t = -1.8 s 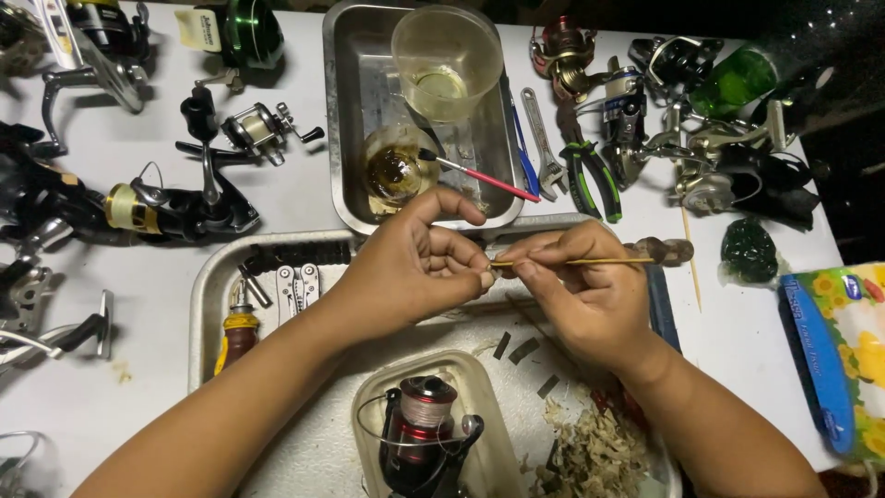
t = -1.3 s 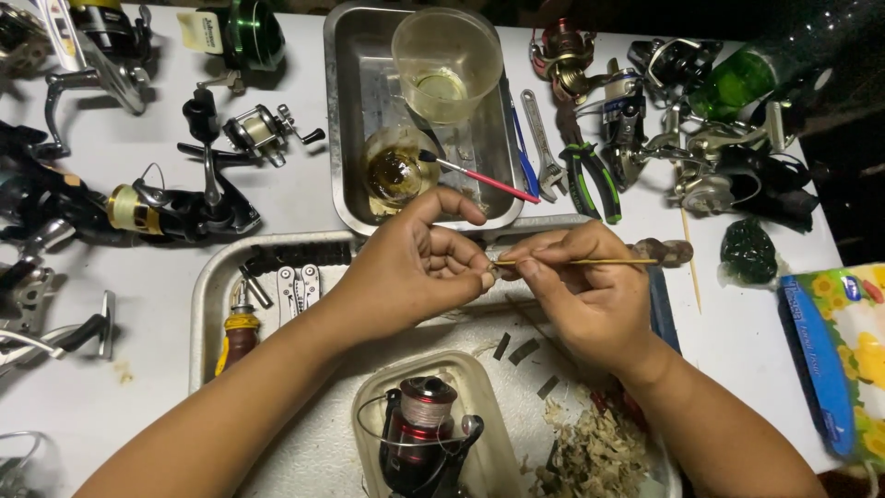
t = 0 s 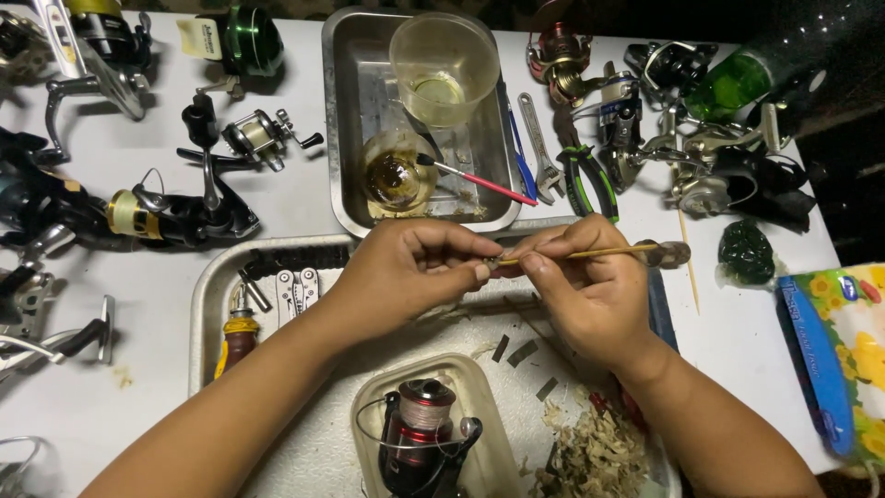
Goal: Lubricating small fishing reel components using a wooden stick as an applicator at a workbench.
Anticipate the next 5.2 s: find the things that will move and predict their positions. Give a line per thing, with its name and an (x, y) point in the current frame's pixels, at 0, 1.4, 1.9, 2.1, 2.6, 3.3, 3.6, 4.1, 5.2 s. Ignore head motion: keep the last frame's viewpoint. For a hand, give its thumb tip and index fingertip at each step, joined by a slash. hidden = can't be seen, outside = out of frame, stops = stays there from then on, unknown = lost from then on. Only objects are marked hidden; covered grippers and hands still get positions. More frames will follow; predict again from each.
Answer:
thin wooden stick: (578, 255) (574, 259) (574, 262) (571, 268) (568, 278) (567, 279) (566, 286) (566, 285) (580, 253)
right hand: (531, 255)/(550, 252) (519, 258)/(542, 252) (519, 259)/(542, 256) (512, 263)/(535, 259) (510, 260)/(525, 263) (509, 264)/(527, 268) (507, 269)/(525, 275) (508, 268)/(527, 274) (529, 255)/(565, 238)

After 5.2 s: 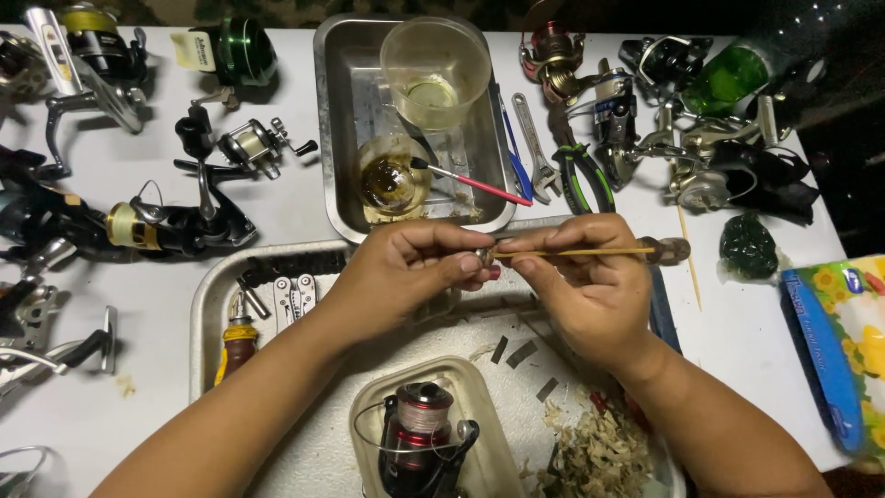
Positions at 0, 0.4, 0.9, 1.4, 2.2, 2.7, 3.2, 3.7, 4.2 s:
thin wooden stick: (571, 253) (566, 261) (564, 260) (563, 259) (570, 260) (568, 273) (566, 280) stops
left hand: (472, 267)/(486, 242) (475, 267)/(491, 244) (484, 277)/(493, 246) (479, 274)/(476, 215) (479, 272)/(481, 233) (485, 270)/(482, 240) (482, 271)/(482, 248) (479, 277)/(478, 258) (484, 279)/(483, 257)
right hand: (520, 257)/(556, 239) (505, 264)/(535, 260) (509, 263)/(539, 262) (508, 257)/(536, 248) (520, 256)/(543, 249) (510, 268)/(535, 268) (513, 269)/(543, 275) (508, 271)/(535, 275) (507, 276)/(535, 284)

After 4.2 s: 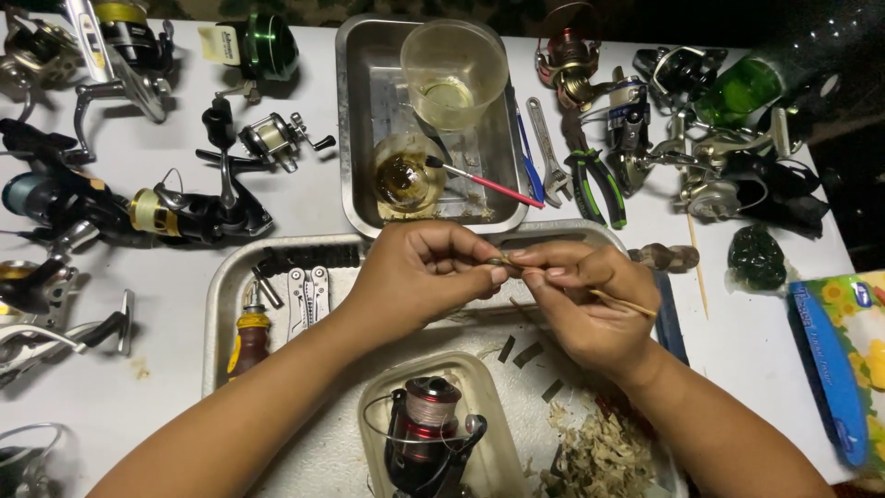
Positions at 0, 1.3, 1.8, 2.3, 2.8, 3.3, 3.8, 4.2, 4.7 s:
right hand: (520, 274)/(548, 283) (521, 279)/(552, 294) (518, 272)/(550, 290) (521, 271)/(551, 284) (536, 264)/(568, 274) (525, 266)/(558, 277) (521, 267)/(553, 284) (524, 272)/(555, 289) (514, 270)/(545, 291)

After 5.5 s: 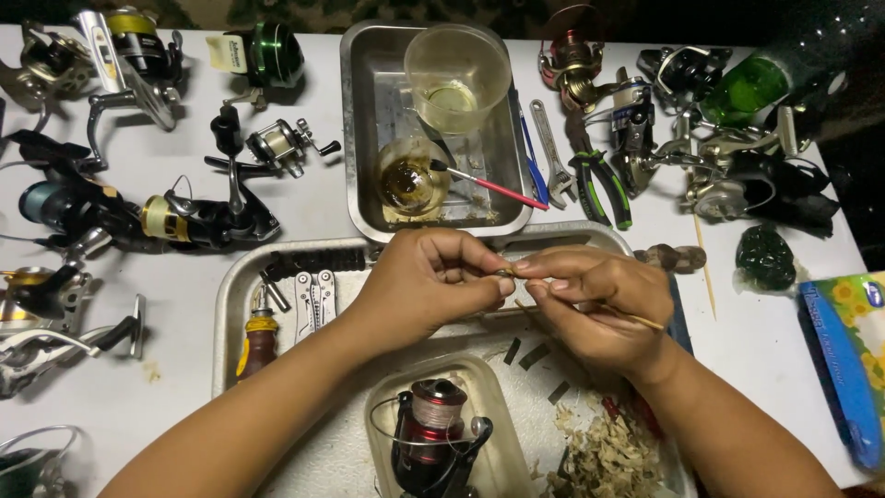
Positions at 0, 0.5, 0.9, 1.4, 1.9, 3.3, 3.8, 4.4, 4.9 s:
small metal reel part: (505, 273) (505, 272) (504, 272) (501, 272) (498, 270) (498, 232) (479, 222) (475, 215) (489, 234)
thin wooden stick: (584, 299) (592, 303) (591, 302) (584, 300) (577, 292) (543, 364) (537, 371) stops
thin wooden stick: (509, 311) (509, 311) (509, 311) (509, 311) (509, 311) (509, 311) (519, 313) (564, 293) (636, 238)
left hand: (505, 287)/(504, 267) (508, 293)/(507, 270) (506, 291)/(505, 268) (502, 290)/(503, 268) (497, 289)/(499, 264) (489, 248)/(490, 226) (472, 227)/(466, 205) (473, 223)/(471, 196) (476, 230)/(499, 213)
right hand: (523, 285)/(556, 300) (531, 287)/(565, 300) (535, 287)/(566, 300) (520, 283)/(555, 299) (517, 284)/(546, 291) (546, 356)/(532, 351) (516, 318)/(521, 317) (526, 287)/(525, 282) (569, 227)/(567, 203)

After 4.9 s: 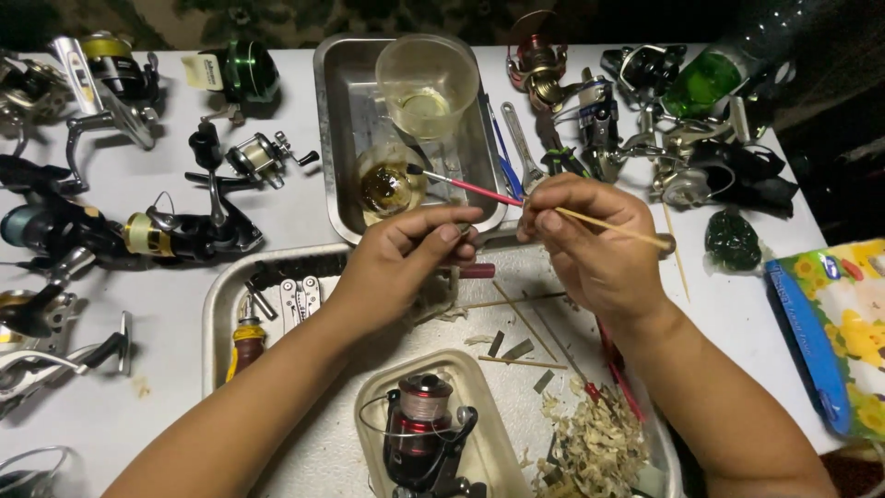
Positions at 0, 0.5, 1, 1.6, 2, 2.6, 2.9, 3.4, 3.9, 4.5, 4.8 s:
small metal reel part: (465, 230) (480, 241) (484, 245) stops
thin wooden stick: (597, 223) (560, 232) (556, 239) (554, 255) stops
left hand: (452, 226)/(473, 209) (464, 244)/(483, 226) (471, 253)/(489, 232) (475, 252)/(488, 231) (476, 249)/(488, 230) (477, 250)/(489, 231) (479, 253)/(492, 230) (480, 254)/(491, 232) (476, 255)/(485, 234) stops
right hand: (540, 218)/(537, 196) (511, 244)/(513, 233) (511, 249)/(519, 243) (506, 254)/(514, 253) (503, 255)/(508, 252) (512, 256)/(522, 251) (515, 257)/(525, 251) (509, 255)/(518, 250) stops

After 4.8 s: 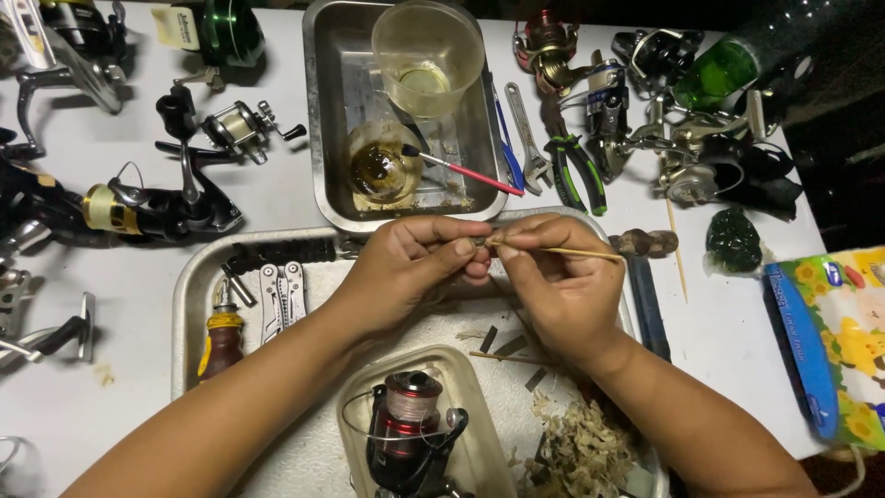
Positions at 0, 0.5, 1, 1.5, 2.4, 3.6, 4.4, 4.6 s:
right hand: (503, 248)/(513, 243) (503, 253)/(515, 249) (505, 251)/(514, 249) (505, 256)/(516, 252) (510, 242)/(517, 234) (499, 254)/(517, 252) (491, 252)/(509, 258) (486, 256)/(506, 261)

